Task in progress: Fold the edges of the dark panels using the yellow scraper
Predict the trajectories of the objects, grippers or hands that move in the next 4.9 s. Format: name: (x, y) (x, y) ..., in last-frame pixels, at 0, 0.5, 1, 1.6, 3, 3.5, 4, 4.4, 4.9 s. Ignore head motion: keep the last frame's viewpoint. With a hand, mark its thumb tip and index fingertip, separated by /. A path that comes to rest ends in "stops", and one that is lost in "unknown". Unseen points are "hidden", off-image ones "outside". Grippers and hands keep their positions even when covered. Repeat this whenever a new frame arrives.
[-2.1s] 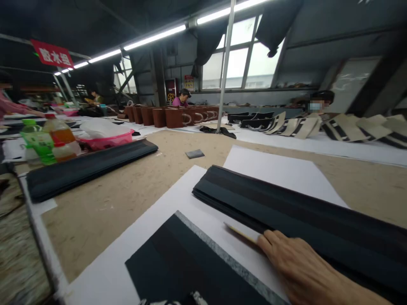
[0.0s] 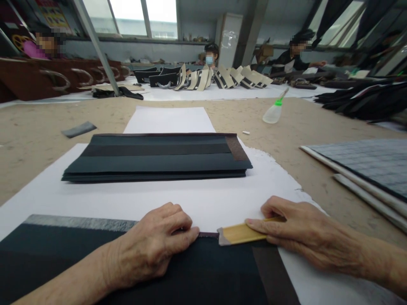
yellow scraper: (257, 231) (235, 228) (230, 226) (207, 221) (168, 217) (150, 214) (142, 214) (129, 212) (127, 210)
dark panel with brown end: (162, 284) (165, 284) (163, 275) (167, 277) (146, 275) (135, 274) (126, 271) (122, 268) (116, 261)
left hand: (178, 233)/(203, 234) (183, 237)/(203, 234) (139, 222)/(157, 224) (127, 225)/(147, 231) (85, 223)/(105, 226) (87, 223)/(107, 228) (54, 221)/(72, 224) (52, 222)/(73, 225) (20, 222)/(41, 221)
right hand: (269, 233)/(245, 224) (245, 230)/(225, 222) (235, 234)/(217, 216) (217, 223)/(198, 218) (181, 215)/(158, 211) (160, 212)/(141, 210) (158, 211)/(133, 209) (144, 207)/(121, 210) (144, 206)/(117, 207)

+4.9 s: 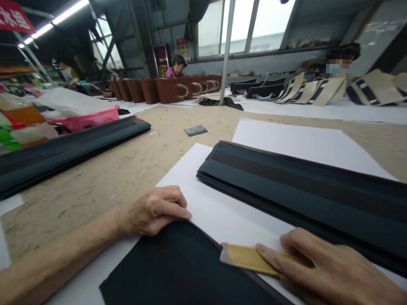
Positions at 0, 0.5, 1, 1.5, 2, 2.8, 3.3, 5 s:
yellow scraper: (270, 262) (253, 249) (233, 235) (226, 229) (221, 225) (207, 212) (205, 209) (235, 209)
dark panel with brown end: (203, 284) (196, 279) (191, 269) (197, 260) (191, 254) (190, 247) (185, 243) (192, 259)
left hand: (181, 213)/(195, 223) (179, 211)/(192, 222) (179, 207)/(187, 210) (168, 252)/(177, 242) (170, 250)/(172, 216) (177, 254)/(178, 221) (169, 248)/(170, 222) (165, 251)/(171, 219)
right hand: (296, 273)/(257, 248) (275, 257)/(239, 238) (255, 238)/(224, 229) (243, 238)/(217, 222) (239, 231)/(212, 215) (221, 213)/(202, 209) (212, 210)/(200, 210) (247, 214)/(230, 200)

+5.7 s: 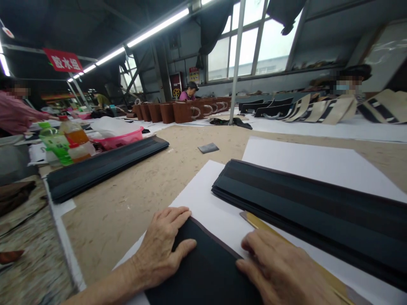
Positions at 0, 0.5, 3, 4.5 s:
yellow scraper: (287, 249) (289, 246) (297, 257) (297, 257)
dark panel with brown end: (213, 280) (205, 266) (210, 251) (202, 253)
left hand: (194, 238)/(194, 214) (195, 229)/(188, 217) unknown
right hand: (250, 254)/(248, 259) (247, 252)/(247, 260) (203, 225)/(212, 231) (211, 225)/(213, 235)

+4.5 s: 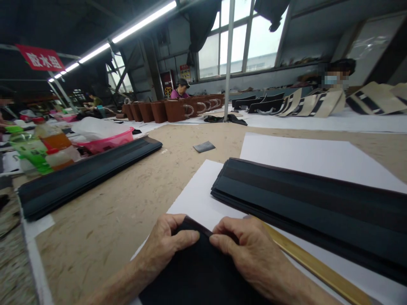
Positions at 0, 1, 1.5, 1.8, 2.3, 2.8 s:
dark panel with brown end: (207, 281) (204, 280) (204, 284) outside stops
left hand: (202, 233)/(203, 233) (201, 229)/(201, 237) (201, 228)/(200, 237) (187, 214)/(188, 204) (213, 270)/(223, 236) outside/(226, 243)
right hand: (214, 236)/(216, 248) (211, 231)/(220, 246) (208, 229)/(213, 242) (237, 230)/(235, 247) (288, 289)/(259, 269) (250, 286)/(228, 254)

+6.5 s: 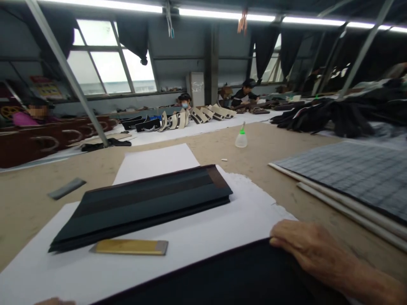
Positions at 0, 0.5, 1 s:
dark panel with brown end: (219, 284) (183, 230) (160, 197)

